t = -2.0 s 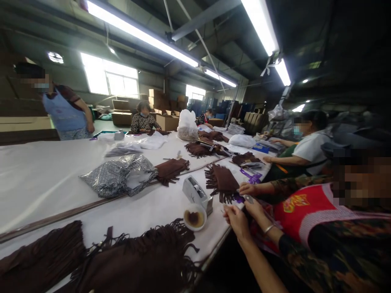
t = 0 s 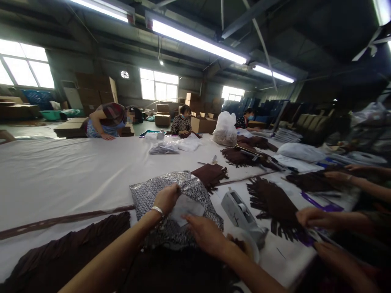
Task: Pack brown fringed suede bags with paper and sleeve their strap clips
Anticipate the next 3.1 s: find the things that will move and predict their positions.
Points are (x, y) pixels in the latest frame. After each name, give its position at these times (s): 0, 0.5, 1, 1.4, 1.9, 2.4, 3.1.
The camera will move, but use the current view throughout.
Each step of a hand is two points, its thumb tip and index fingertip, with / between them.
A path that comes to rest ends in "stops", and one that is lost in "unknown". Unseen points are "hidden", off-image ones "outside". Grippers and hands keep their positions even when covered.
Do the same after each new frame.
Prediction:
clear plastic sleeve: hidden hidden hidden hidden (189, 228) (185, 223) (175, 225)
left hand: (179, 193)/(179, 191) (166, 191)/(172, 185) (148, 208)/(159, 201) (168, 217)/(169, 198) (172, 220)/(173, 207) (155, 214)/(167, 204) (154, 220)/(169, 208)
right hand: (193, 225)/(186, 214) (191, 207)/(188, 204) unknown

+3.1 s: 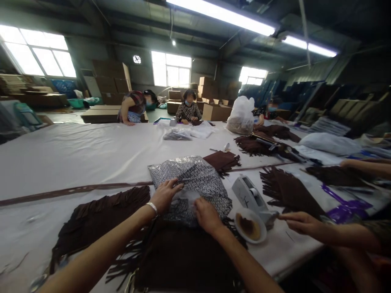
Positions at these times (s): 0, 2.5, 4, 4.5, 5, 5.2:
brown fringed suede bag with strap: (183, 255) (183, 255) (191, 263) (189, 264) (192, 263) (189, 263)
clear plastic sleeve: (190, 198) outside outside outside outside outside
left hand: (172, 193)/(184, 184) outside outside unknown
right hand: (198, 208)/(195, 206) outside outside outside outside outside

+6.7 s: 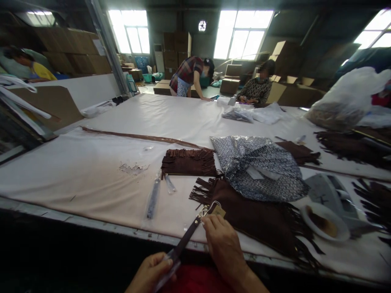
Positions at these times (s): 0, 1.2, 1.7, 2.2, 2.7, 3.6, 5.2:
clear plastic sleeve: (168, 269) (184, 242) (191, 235) (188, 236) (188, 237) (201, 217) hidden
left hand: (173, 258)/(173, 271) (203, 214)/(202, 228) (203, 208)/(206, 216) (203, 214)/(199, 221) (212, 211)/(200, 215) (208, 216)/(199, 214) unknown
right hand: (207, 228)/(201, 223) (205, 217)/(204, 216) (211, 216)/(203, 202) (211, 211)/(204, 203) (211, 224)/(206, 217) (208, 218)/(204, 214) outside

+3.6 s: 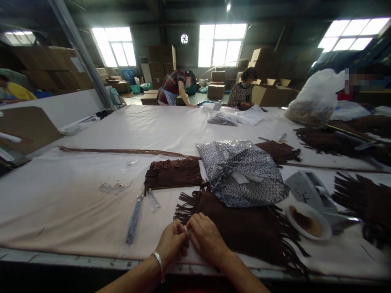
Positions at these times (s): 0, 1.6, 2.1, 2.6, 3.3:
clear plastic sleeve: (185, 233) hidden hidden hidden (180, 254)
right hand: (192, 233)/(188, 230) (379, 212)/(379, 214) unknown

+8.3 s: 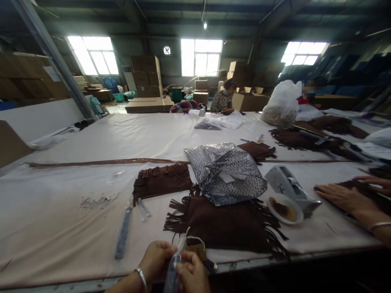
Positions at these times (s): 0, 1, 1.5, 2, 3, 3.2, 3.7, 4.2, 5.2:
brown fringed suede bag with strap: (223, 223) (222, 219) (222, 218) (227, 225) (223, 225) (223, 225) (224, 227) (224, 226) (215, 220)
clear plastic sleeve: (175, 264) hidden hidden (173, 269) (169, 272) (166, 273) (163, 273) (162, 275) (180, 266)

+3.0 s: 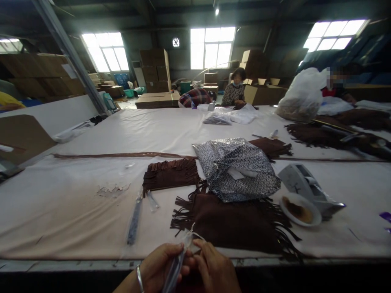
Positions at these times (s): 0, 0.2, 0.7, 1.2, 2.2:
brown fringed suede bag with strap: (231, 222) (230, 222) (230, 223) (229, 222) (225, 216)
clear plastic sleeve: (177, 262) (173, 263) (170, 262) (170, 263) (186, 257)
left hand: (184, 245)/(191, 255) (184, 245)/(190, 254) (182, 246)/(186, 252) (186, 246)/(181, 265) (188, 245)/(183, 251)
right hand: (200, 260)/(192, 244) (196, 257)/(185, 244) (190, 250)/(187, 250) (188, 248)/(187, 253) (183, 237)/(183, 233)

